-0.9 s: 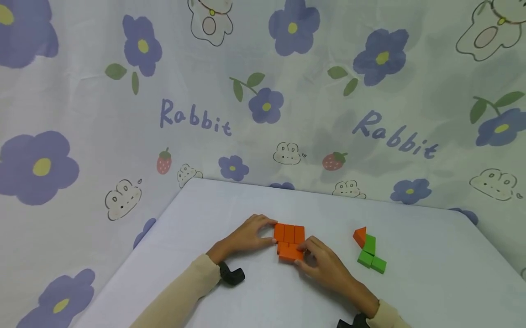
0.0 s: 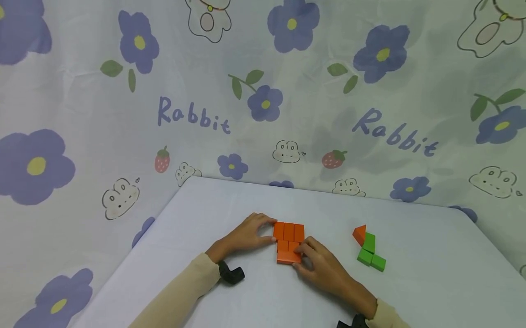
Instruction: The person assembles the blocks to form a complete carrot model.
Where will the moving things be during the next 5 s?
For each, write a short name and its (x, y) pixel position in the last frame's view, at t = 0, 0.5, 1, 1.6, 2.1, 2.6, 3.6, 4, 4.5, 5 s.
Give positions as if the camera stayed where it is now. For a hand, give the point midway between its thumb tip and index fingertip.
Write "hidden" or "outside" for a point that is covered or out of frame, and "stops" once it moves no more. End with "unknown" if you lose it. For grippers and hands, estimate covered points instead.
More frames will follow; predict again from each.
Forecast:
orange triangular block: (360, 234) (360, 234) (360, 234) (360, 234) (360, 234) (360, 234) (360, 234) (347, 246) (331, 240) (307, 249)
right hand: (290, 263) (290, 263) (289, 263) (290, 263) (295, 258) (358, 230) (350, 235) (343, 251) (332, 245) (308, 255)

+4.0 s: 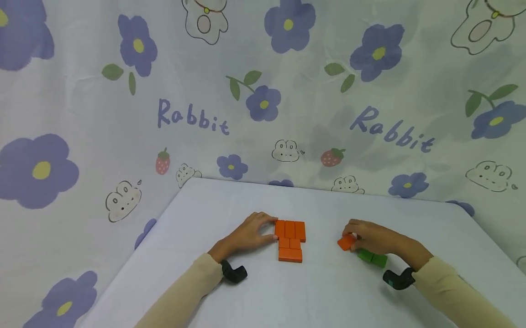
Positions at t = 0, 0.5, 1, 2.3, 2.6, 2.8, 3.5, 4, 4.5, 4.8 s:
orange triangular block: (346, 242) (330, 236) (307, 246) (290, 260) stops
right hand: (343, 248) (332, 242) (309, 252) (291, 266) (291, 265) (291, 265) (290, 265) (332, 234) (372, 231) (361, 236)

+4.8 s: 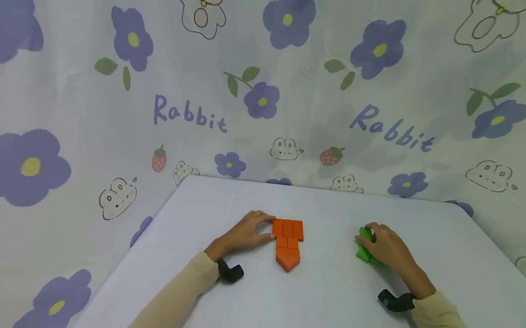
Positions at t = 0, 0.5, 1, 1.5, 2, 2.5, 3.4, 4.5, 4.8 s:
long green block: (366, 235) (364, 231) (363, 231) (338, 213) (300, 206) (289, 214) stops
right hand: (360, 236) (363, 234) (367, 238) (341, 218) (299, 210) (287, 215) (287, 219) (300, 215) (334, 226)

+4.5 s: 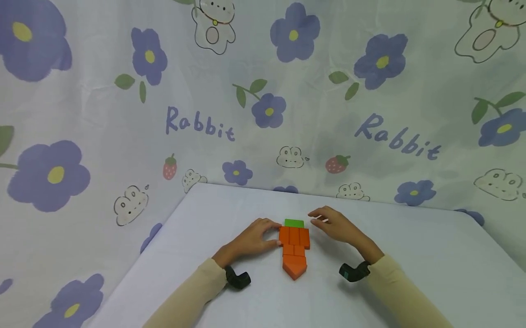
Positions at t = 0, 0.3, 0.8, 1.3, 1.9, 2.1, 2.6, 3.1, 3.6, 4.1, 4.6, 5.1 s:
small green block: (386, 267) (386, 267) (386, 267) (385, 266) (386, 263) (387, 262) (390, 265) (391, 264) (391, 261) (383, 232) (354, 212) (325, 206)
right hand: (307, 222) (340, 233) (390, 258) (383, 273) (385, 269) (385, 268) (390, 269) (392, 267) (392, 264) (385, 237) (354, 216) (324, 209)

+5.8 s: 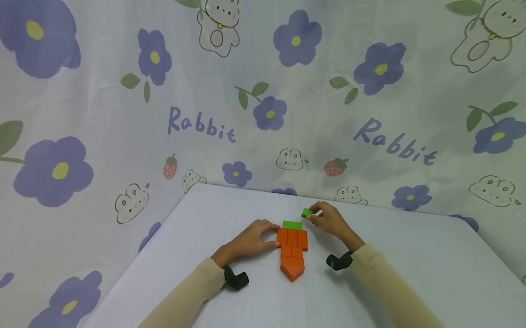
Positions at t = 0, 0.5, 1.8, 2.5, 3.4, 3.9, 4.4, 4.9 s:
right hand: (304, 216) (301, 224) (317, 221) (372, 247) (365, 264) (365, 264) (364, 263) (363, 254)

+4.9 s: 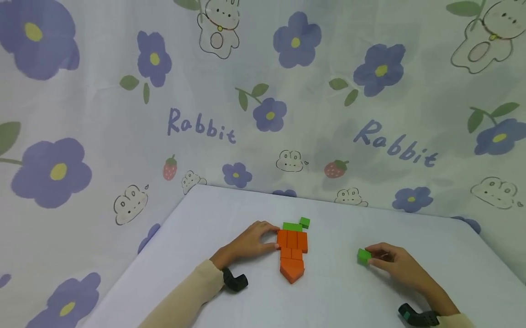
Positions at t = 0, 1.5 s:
small green block: (364, 256) (283, 216)
right hand: (363, 257) (280, 216)

